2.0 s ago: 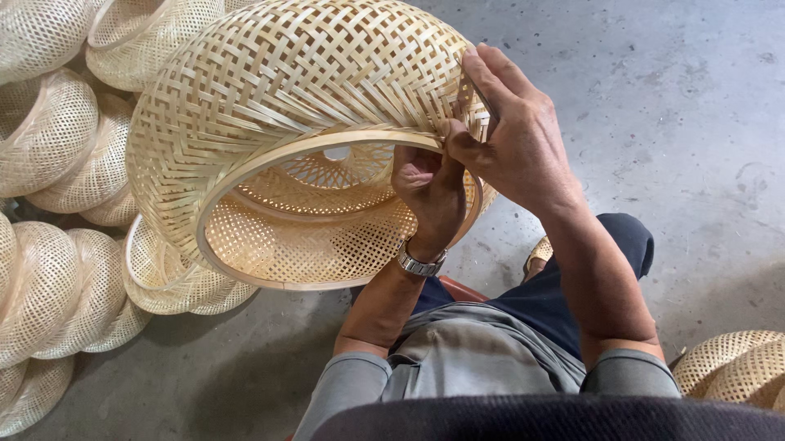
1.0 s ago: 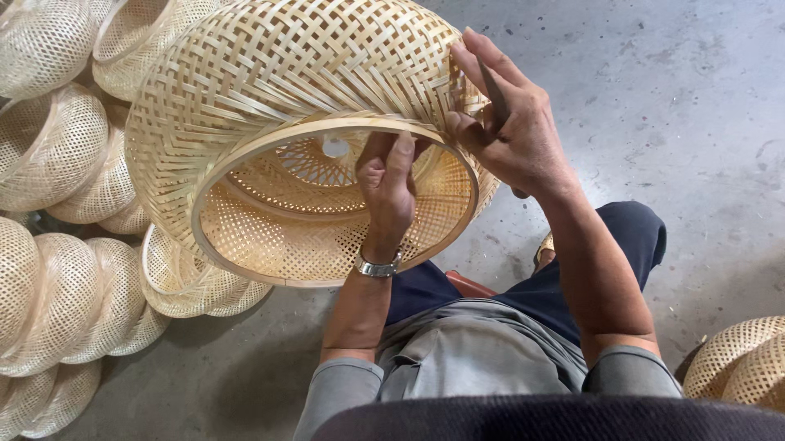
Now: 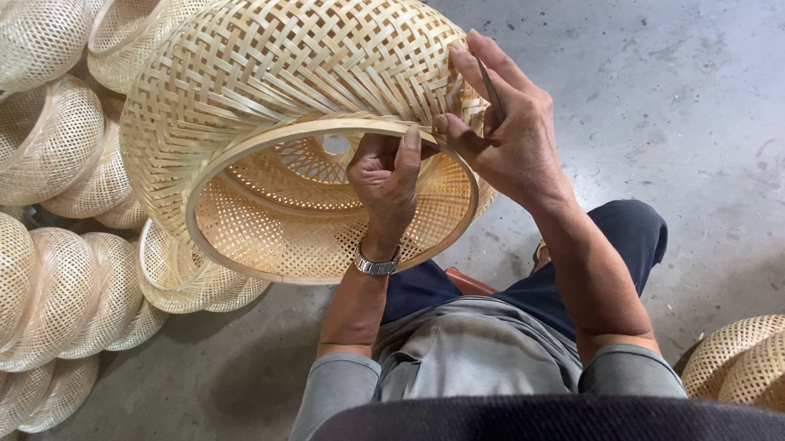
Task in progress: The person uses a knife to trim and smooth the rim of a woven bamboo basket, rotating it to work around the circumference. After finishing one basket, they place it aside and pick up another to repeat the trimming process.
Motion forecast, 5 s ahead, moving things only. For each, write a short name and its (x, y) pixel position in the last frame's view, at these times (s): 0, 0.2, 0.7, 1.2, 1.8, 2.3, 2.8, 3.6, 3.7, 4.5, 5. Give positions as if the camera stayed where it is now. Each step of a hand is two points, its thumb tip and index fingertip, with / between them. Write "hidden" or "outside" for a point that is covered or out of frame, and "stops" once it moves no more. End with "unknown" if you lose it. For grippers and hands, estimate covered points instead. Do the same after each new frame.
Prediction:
woven bamboo basket: (307, 137) (308, 136) (299, 135) (314, 132) (326, 130) (353, 106) (340, 97) (341, 107) (339, 108) (394, 105) (394, 105)
knife with wooden handle: (498, 110) (500, 111) (488, 115) (505, 119) (528, 120) (553, 122) (490, 123) (478, 105) (527, 96) (510, 145) (569, 126)
left hand: (411, 134)/(414, 115) (416, 135)/(415, 119) (420, 129)/(406, 114) (434, 119)/(425, 105) (351, 148)/(339, 111) (331, 47)/(338, 39) (346, 72)/(342, 54) (361, 85)/(361, 70) (355, 88)/(353, 71) (427, 93)/(425, 74) (436, 104)/(429, 81)
right hand: (440, 117)/(455, 46) (446, 126)/(462, 54) (429, 126)/(443, 54) (447, 124)/(457, 61) (479, 117)/(488, 56) (508, 103)/(519, 61) (442, 139)/(454, 72) (431, 102)/(445, 48) (481, 77)/(506, 24) (467, 137)/(478, 79) (527, 102)/(560, 59)

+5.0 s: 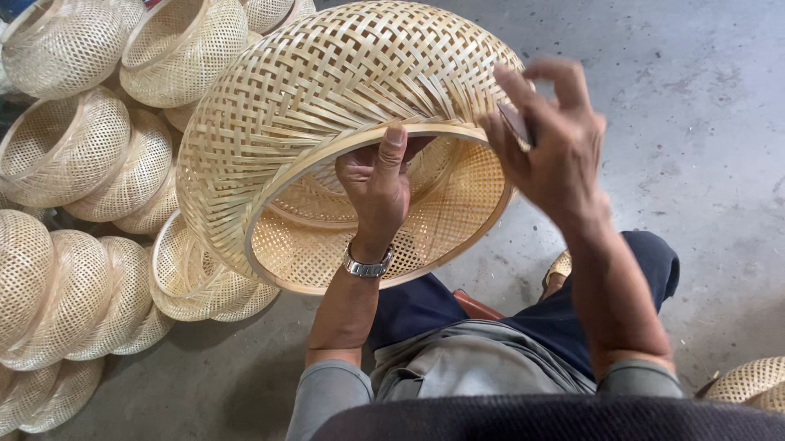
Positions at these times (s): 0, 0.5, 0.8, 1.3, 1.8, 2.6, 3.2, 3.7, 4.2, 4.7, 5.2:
knife with wooden handle: (525, 130) (583, 194) (582, 184) (572, 186) (541, 143) (539, 133) (536, 131) (591, 163) (490, 99) stops
left hand: (394, 136)/(383, 116) (417, 132)/(417, 116) (418, 138)/(418, 127) (417, 139)/(417, 129) (411, 141)/(411, 130) (407, 119)/(380, 99) (418, 115)/(397, 98) (406, 114)/(394, 108) (417, 119)/(402, 106) (418, 120)/(411, 109) (425, 124)/(421, 115)
right hand: (480, 116)/(500, 71) (499, 154)/(525, 163) (494, 149)/(521, 155) (485, 141)/(516, 154) (483, 134)/(504, 150) (470, 114)/(468, 125) (472, 122)/(480, 132) (503, 137)/(525, 143) (434, 108)/(468, 69) (443, 111)/(467, 72) (454, 114)/(473, 72)

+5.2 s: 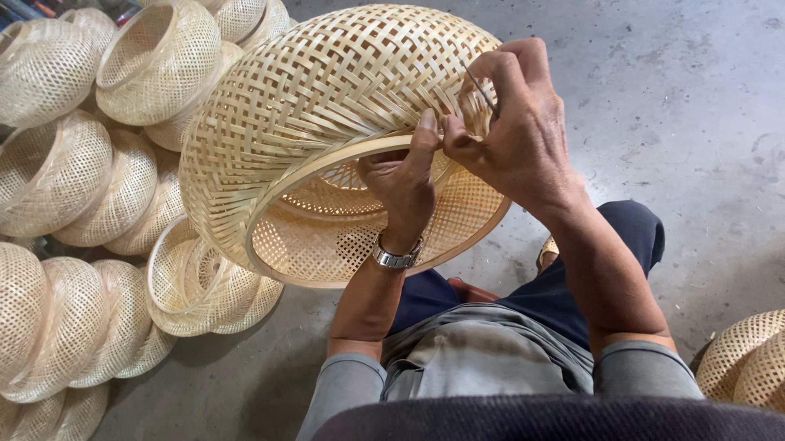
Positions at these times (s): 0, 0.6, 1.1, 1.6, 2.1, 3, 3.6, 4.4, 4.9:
woven bamboo basket: (352, 145) (365, 146) (370, 144) (359, 145) (360, 150) (351, 149) (383, 144) (435, 133) (441, 134)
knife with wooden handle: (493, 110) (494, 174) (545, 142) (511, 92) (523, 90) (517, 73) (551, 67) (604, 124) (599, 132)
left hand: (430, 125)/(426, 116) (420, 122)/(416, 112) (424, 110)/(396, 92) (427, 117)/(408, 101) (371, 135)/(381, 126) (391, 140)/(397, 130) (359, 134)/(357, 120) (475, 109)/(482, 102) (426, 135)/(410, 105)
right hand: (459, 118)/(482, 78) (443, 175)/(440, 113) (490, 122)/(499, 74) (455, 116)/(508, 45) (464, 118)/(514, 48) (452, 100)/(485, 39) (504, 88)/(519, 49) (563, 96)/(567, 87) (565, 104)/(570, 103)

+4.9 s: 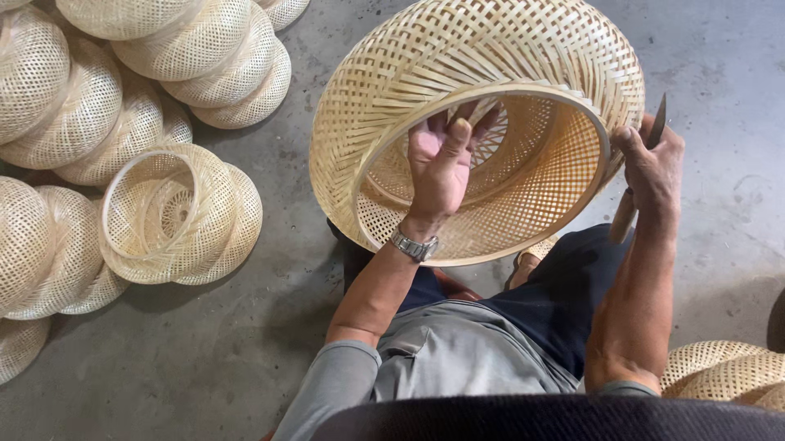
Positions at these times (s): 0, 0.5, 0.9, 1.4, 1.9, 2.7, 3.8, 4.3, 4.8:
woven bamboo basket: (476, 127) (449, 134) (483, 155) (488, 157) (490, 156) (483, 136) (512, 114) (536, 146) (714, 149)
knife with wooden handle: (640, 167) (659, 156) (687, 141) (707, 137) (717, 128) (665, 252) (613, 239) (662, 165) (782, 191)
left hand: (465, 128)/(457, 88) (467, 101)/(476, 112) (527, 135)/(538, 120) (544, 148)/(557, 129) (550, 146)/(557, 133) (503, 83)/(503, 77) (455, 32)/(469, 27) (470, 69)/(473, 83) (476, 106)/(480, 110)
right hand: (616, 127)/(617, 126) (670, 127)/(669, 101) (561, 146)/(553, 87) (567, 147)/(532, 99) (590, 93)/(575, 65) (636, 229)/(653, 219) (543, 223)/(549, 220) (570, 170)/(585, 169) (707, 156)/(726, 168)

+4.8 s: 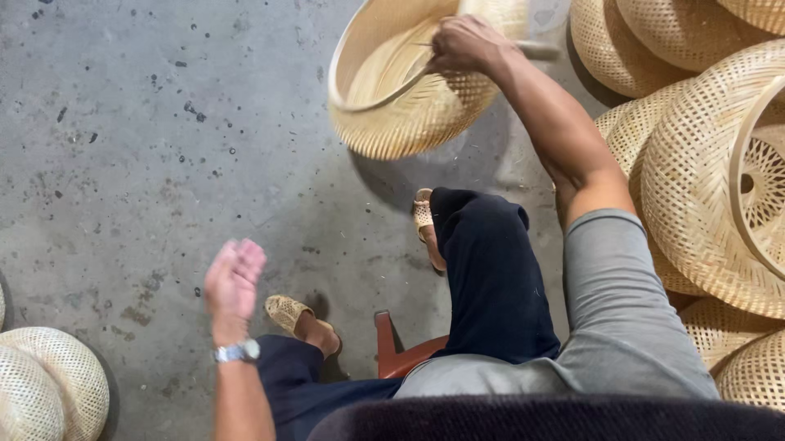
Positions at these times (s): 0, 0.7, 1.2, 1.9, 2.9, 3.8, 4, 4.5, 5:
woven bamboo basket: (423, 64) (511, 79) (481, 174) stops
knife with wooden handle: (497, 49) (517, 138) (530, 198) hidden hidden hidden hidden (409, 337) (386, 375)
left hand: (227, 250)/(236, 238) (370, 272)/(371, 269) (378, 277)/(364, 263) (210, 424)/(183, 421) outside outside outside outside outside
right hand: (425, 73)/(447, 66) (472, 127)/(478, 128) (520, 152)/(507, 154) (435, 310)/(429, 310) (359, 374)/(363, 377) (349, 376)/(356, 371) (349, 377)/(355, 371) (378, 339)/(370, 335) (345, 397)/(323, 349)

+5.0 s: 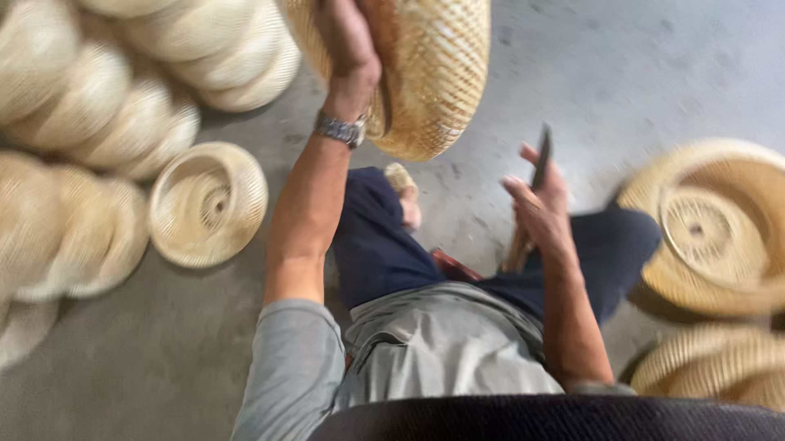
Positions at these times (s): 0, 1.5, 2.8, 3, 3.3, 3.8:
knife with wooden handle: (530, 202) (539, 235) (470, 161) (501, 150) (509, 131) (505, 133)
woven bamboo basket: (392, 55) (507, 143) (343, 69) (359, 55) (367, 49) (375, 47)
left hand: outside (473, 126)/(487, 123) (420, 55)/(422, 29) (415, 64)/(411, 36) (435, 77)/(433, 50) (439, 89)/(433, 59)
right hand: (505, 180)/(522, 151) (526, 200)/(560, 184) (480, 132)/(457, 140) (485, 130)/(489, 108) (464, 127)/(487, 97) (462, 125)/(486, 101)

